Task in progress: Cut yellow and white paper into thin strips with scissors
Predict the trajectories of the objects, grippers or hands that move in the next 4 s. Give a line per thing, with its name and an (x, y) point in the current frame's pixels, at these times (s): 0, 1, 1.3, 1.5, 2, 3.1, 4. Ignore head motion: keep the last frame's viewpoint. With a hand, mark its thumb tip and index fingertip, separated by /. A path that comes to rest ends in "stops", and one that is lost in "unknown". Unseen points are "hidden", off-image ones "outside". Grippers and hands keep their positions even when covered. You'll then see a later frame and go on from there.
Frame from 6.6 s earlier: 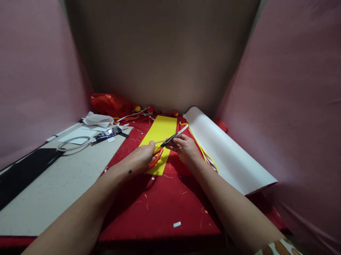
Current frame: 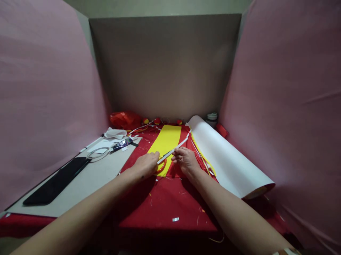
scissors with red and yellow handles: hidden (152, 141) (158, 142) (164, 141) (144, 113) (164, 146) (154, 147)
thin white paper strip: (175, 149) (175, 143) (176, 142) (178, 145) (169, 139) (182, 141) (180, 142)
right hand: (175, 149)/(176, 150) (178, 145)/(180, 145) (179, 144)/(181, 144) (175, 146)/(176, 146) (175, 144)/(173, 139) (191, 135)/(194, 137) (196, 136)/(196, 136)

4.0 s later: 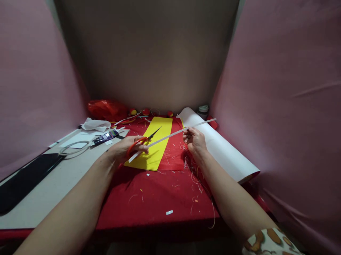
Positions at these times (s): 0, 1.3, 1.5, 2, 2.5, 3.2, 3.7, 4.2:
scissors with red and yellow handles: (144, 140) (119, 126) (146, 134) (162, 140) (163, 142) (162, 143) stops
thin white paper strip: (173, 135) (172, 133) (172, 133) (176, 129) (174, 132) (172, 135) (168, 137) (166, 138)
left hand: (150, 149)/(149, 145) (133, 127)/(127, 122) (151, 140)/(149, 135) (162, 145)/(158, 144) (159, 146)/(158, 146) (158, 147)/(157, 147) (157, 148)/(155, 148) (157, 150)/(157, 148)
right hand: (189, 129)/(189, 129) (185, 130)/(185, 130) (182, 130)/(181, 131) (177, 131)/(176, 132) (175, 134)/(174, 134) (174, 135)/(172, 135) (177, 131)/(179, 133) (175, 133)/(176, 135)

